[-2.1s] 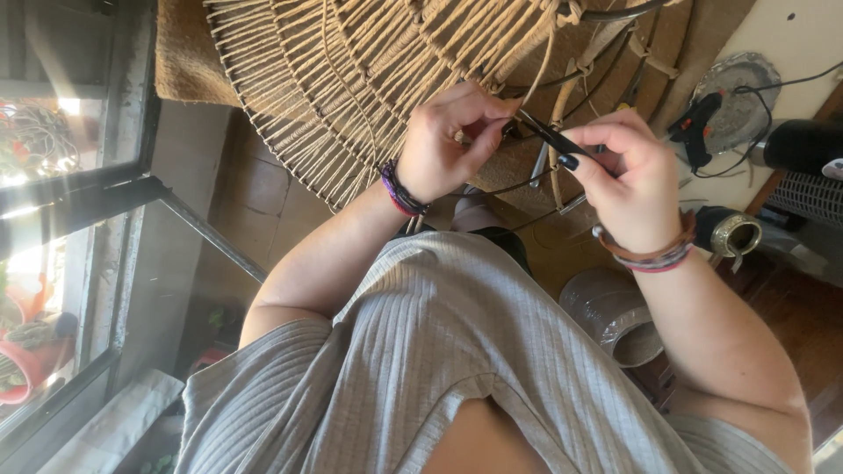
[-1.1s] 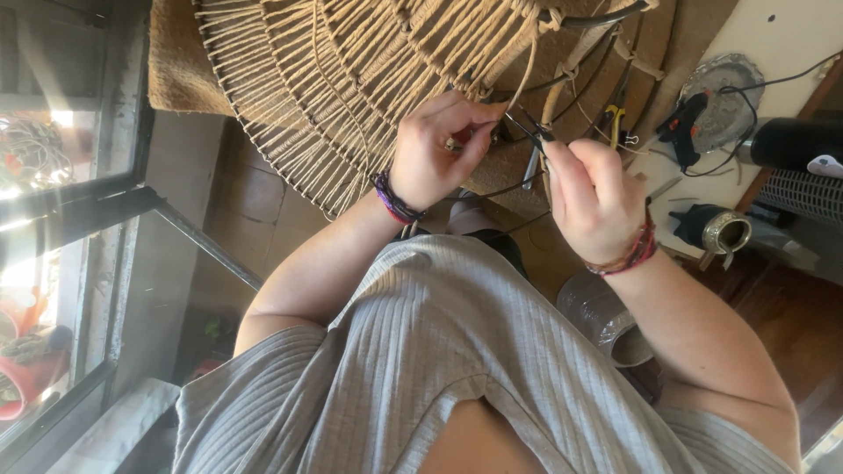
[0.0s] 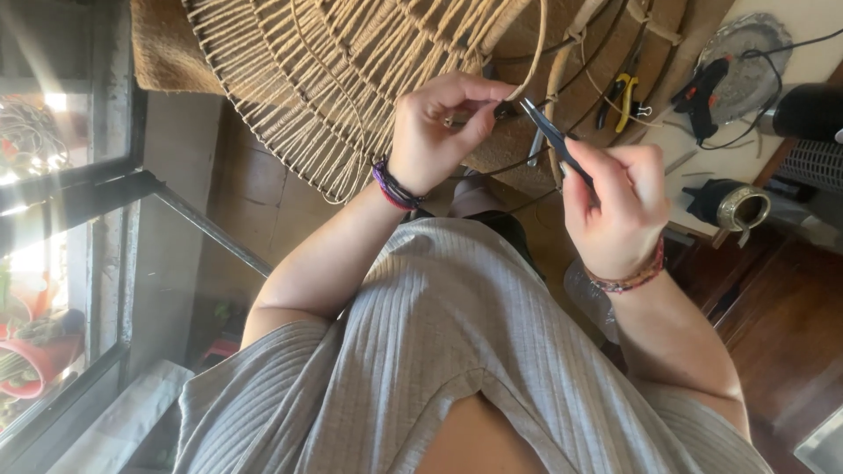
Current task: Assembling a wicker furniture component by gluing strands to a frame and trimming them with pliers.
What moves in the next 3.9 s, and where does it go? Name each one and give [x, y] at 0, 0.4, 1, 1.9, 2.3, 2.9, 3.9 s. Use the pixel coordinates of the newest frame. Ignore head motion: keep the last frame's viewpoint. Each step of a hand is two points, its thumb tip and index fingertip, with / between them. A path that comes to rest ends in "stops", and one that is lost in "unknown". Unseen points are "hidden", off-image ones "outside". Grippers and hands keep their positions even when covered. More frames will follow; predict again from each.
black tweezers: [551, 134] [541, 138] [537, 127] [554, 131] [552, 126] [541, 111] [540, 126]
right hand: [577, 167]/[575, 139] [564, 162]/[562, 140] [562, 160]/[560, 138] [561, 144]/[563, 126] [557, 142]/[562, 127] [569, 131]/[561, 123] [558, 160]/[560, 145]

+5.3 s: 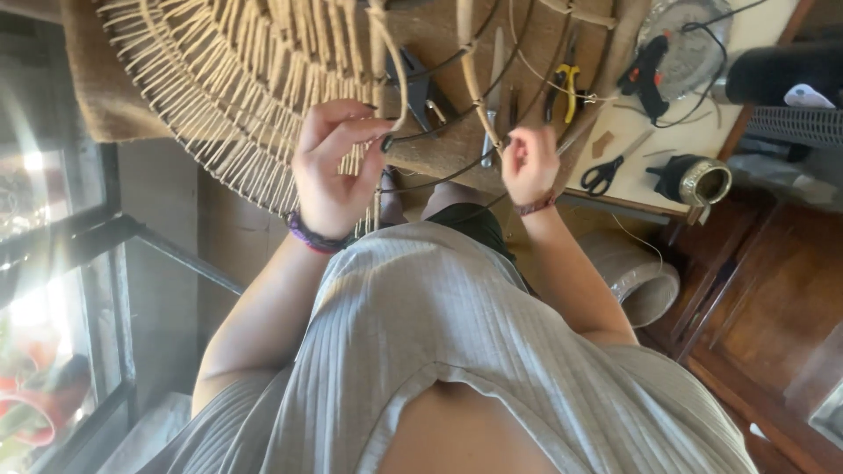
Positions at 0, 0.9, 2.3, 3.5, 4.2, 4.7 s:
black stapler: [419, 90] [490, 186] [491, 129] [552, 182] [414, 83] [447, 93]
yellow-handled pliers: [562, 86] [562, 86] [562, 86] [562, 86] [562, 86] [581, 79]
tan wicker strand: [399, 76] [406, 72] [419, 78] [411, 92] [390, 97] [390, 95]
left hand: [376, 136]/[389, 125] [372, 137]/[372, 127] [368, 146]/[363, 137] [387, 144]/[384, 129] [402, 140]/[401, 132] [407, 132]/[410, 134]
right hand: [516, 140]/[510, 133] [530, 209]/[525, 172] [455, 146]/[455, 108] [530, 225]/[528, 189] [425, 127]/[449, 88] [551, 121]/[590, 93]

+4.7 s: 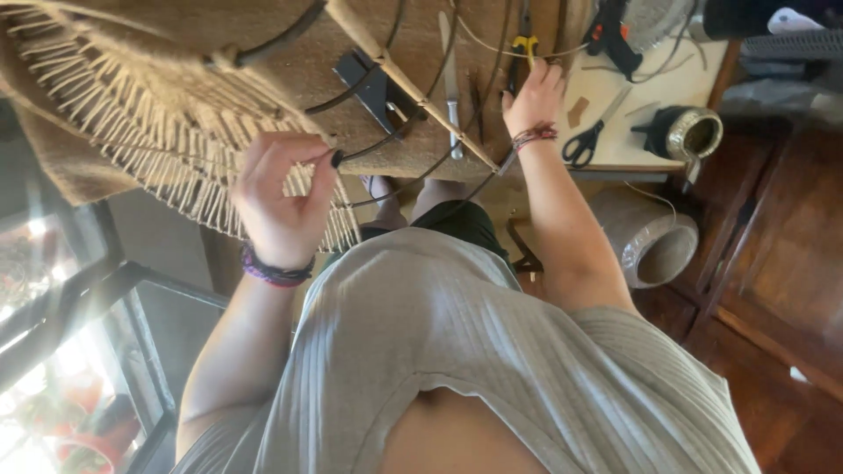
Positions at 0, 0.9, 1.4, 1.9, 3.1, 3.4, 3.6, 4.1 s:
yellow-handled pliers: [524, 47] [549, 124] [357, 144] [280, 153] [450, 121] [606, 101] [631, 39] [631, 39]
tan wicker strand: [298, 116] [322, 94] [311, 99] [308, 124] [349, 113] hidden hidden hidden
small brown paper piece: [580, 108] [580, 108] [580, 108] [580, 108] [580, 108] [580, 108] [580, 108] [562, 118]
left hand: [325, 150]/[328, 151] [314, 165]/[301, 162] [290, 169]/[298, 170] [273, 170]/[291, 177] [354, 174]/[343, 169] [529, 142]/[534, 148] [594, 120]/[588, 144] [655, 90]/[687, 48]
right hand: [506, 96]/[537, 59] [571, 145]/[564, 146] [420, 111]/[389, 98] [368, 125]/[378, 106] [504, 135]/[498, 116] [558, 137]/[576, 131] [556, 102]/[576, 80] [601, 115]/[609, 115]

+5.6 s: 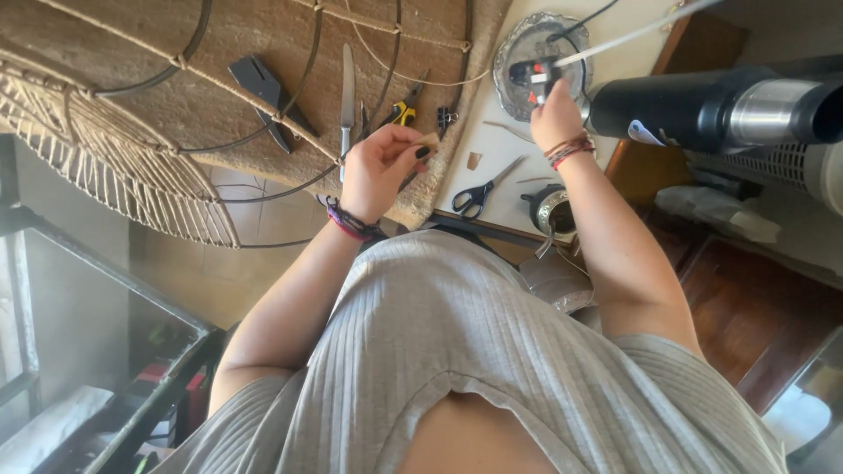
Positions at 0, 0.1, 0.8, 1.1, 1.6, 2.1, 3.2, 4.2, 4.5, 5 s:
black and orange glue gun: [535, 76] [534, 82] [535, 167] [503, 183] [498, 184] [498, 184] [500, 167] [536, 88] stops
tan wicker strand: [203, 91] [203, 91] [203, 91] [203, 91] [203, 91] [203, 91] [203, 91] [203, 91] [203, 91] [278, 118]
small brown paper piece: [429, 141] [432, 133] [432, 147] [437, 159] [445, 178] [444, 177] [446, 163] [298, 155] [236, 158] [239, 156]
left hand: [414, 156]/[419, 142] [411, 150]/[417, 137] [346, 172]/[338, 159] [337, 173]/[326, 163] [337, 173]/[325, 160] [338, 174]/[326, 162] [348, 182]/[342, 175] [204, 210]/[196, 197] [129, 214]/[109, 202] [102, 192]/[80, 190]
right hand: [543, 105]/[555, 88] [546, 107]/[552, 98] [512, 206]/[534, 158] [485, 209]/[515, 169] [484, 204]/[509, 166] [485, 203]/[510, 167] [487, 189]/[515, 159] [555, 108]/[556, 76] [380, 127]/[343, 95] [254, 205]/[239, 204]

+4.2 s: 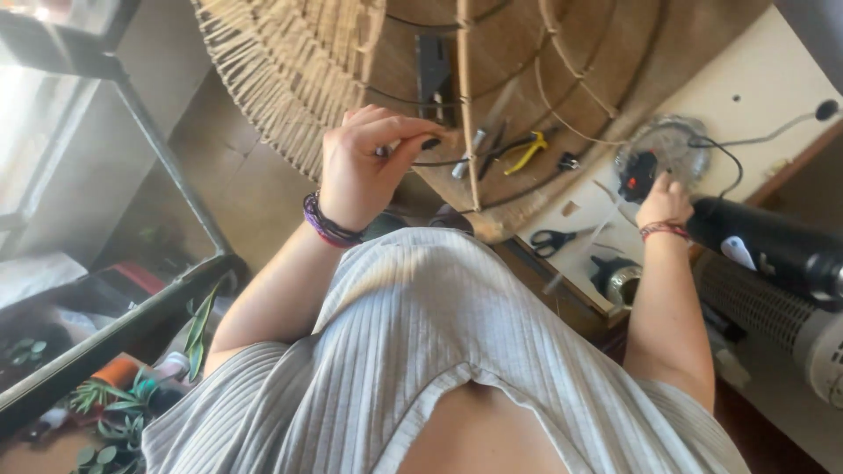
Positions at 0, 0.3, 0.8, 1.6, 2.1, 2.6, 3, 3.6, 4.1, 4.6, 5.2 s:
tan wicker strand: hidden [443, 47] [472, 89] [462, 97] [462, 97] [468, 100] [481, 114] [483, 119] [484, 125] [478, 125] [470, 113]
small brown paper piece: [447, 137] [382, 110] [360, 86] [395, 94] [389, 93] [393, 94] hidden hidden hidden hidden hidden
left hand: [425, 143]/[435, 129] [366, 117]/[370, 99] [351, 89]/[348, 79] [384, 85]/[387, 106] [389, 84]/[395, 103] [393, 88]/[395, 104] [400, 115]/[400, 111] [410, 116]/[414, 119] [410, 114]/[414, 117] [420, 133]/[439, 111] [408, 113]/[412, 80]
right hand: [653, 199]/[666, 174] [555, 146]/[543, 106] [431, 160]/[426, 152] [395, 155]/[387, 162] [393, 155]/[384, 158] [397, 157]/[388, 160] [399, 180]/[395, 175] [406, 186]/[403, 183] [412, 191]/[408, 186] [408, 185]/[405, 181] [411, 174]/[404, 169]

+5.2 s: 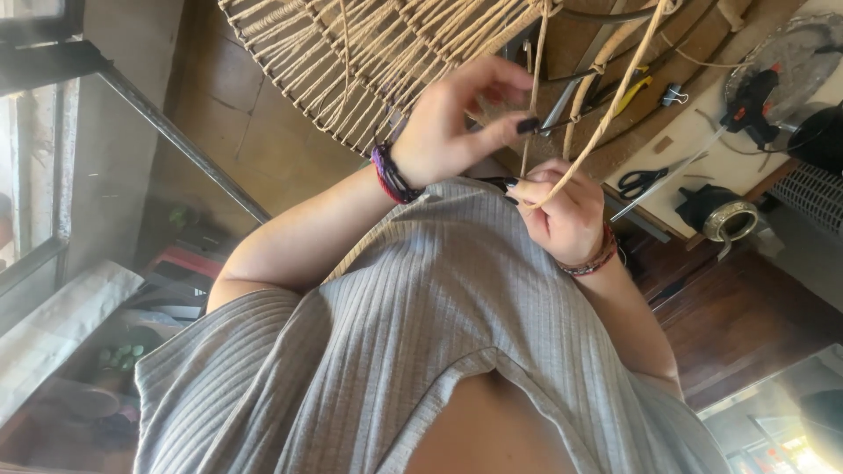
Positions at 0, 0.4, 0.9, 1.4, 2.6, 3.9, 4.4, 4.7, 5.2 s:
black-handled scissors: [649, 178] [649, 178] [649, 178] [649, 178] [649, 178] [645, 182] [630, 174] [644, 170] [641, 158]
tan wicker strand: [607, 118] [589, 112] [589, 107] [599, 113] [572, 124] [523, 142] [552, 118] [565, 108] [569, 121]
small brown paper piece: hidden hidden hidden [532, 104] [548, 109] [571, 114] [556, 109] stops
left hand: [523, 127]/[528, 83] [536, 94]/[545, 67] [507, 111]/[496, 108] [519, 132]/[518, 82] [526, 135]/[528, 102] [557, 137]/[550, 120] [540, 134]/[544, 106] stops
right hand: [518, 189]/[514, 189] [510, 184]/[511, 186] [508, 181]/[510, 182] [508, 176]/[509, 176] [606, 79]/[629, 35] [625, 192]/[650, 193] [618, 190]/[642, 190] [631, 181]/[653, 184] [588, 177]/[613, 154]

